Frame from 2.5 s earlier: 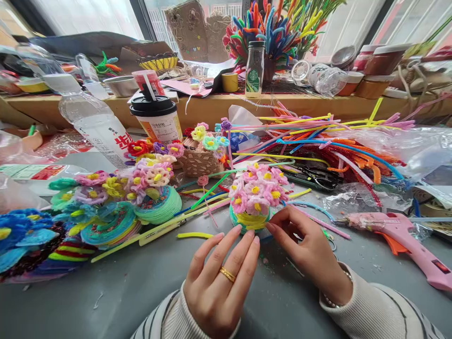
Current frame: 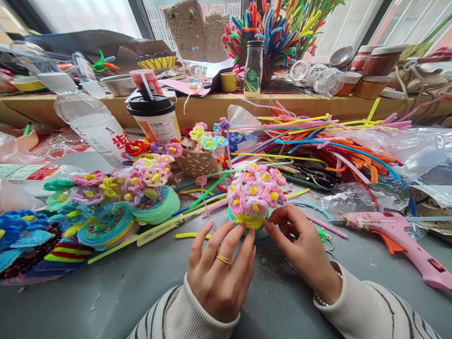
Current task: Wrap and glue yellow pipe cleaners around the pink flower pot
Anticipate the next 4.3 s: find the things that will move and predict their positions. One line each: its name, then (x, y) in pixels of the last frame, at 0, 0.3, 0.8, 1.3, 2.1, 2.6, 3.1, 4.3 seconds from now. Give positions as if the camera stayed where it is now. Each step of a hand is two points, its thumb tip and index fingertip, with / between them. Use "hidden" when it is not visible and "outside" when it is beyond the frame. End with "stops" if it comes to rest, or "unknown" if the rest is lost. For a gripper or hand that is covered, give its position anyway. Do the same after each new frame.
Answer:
right hand: (267, 224)/(270, 225) (279, 235)/(272, 226) (279, 249)/(261, 225) stops

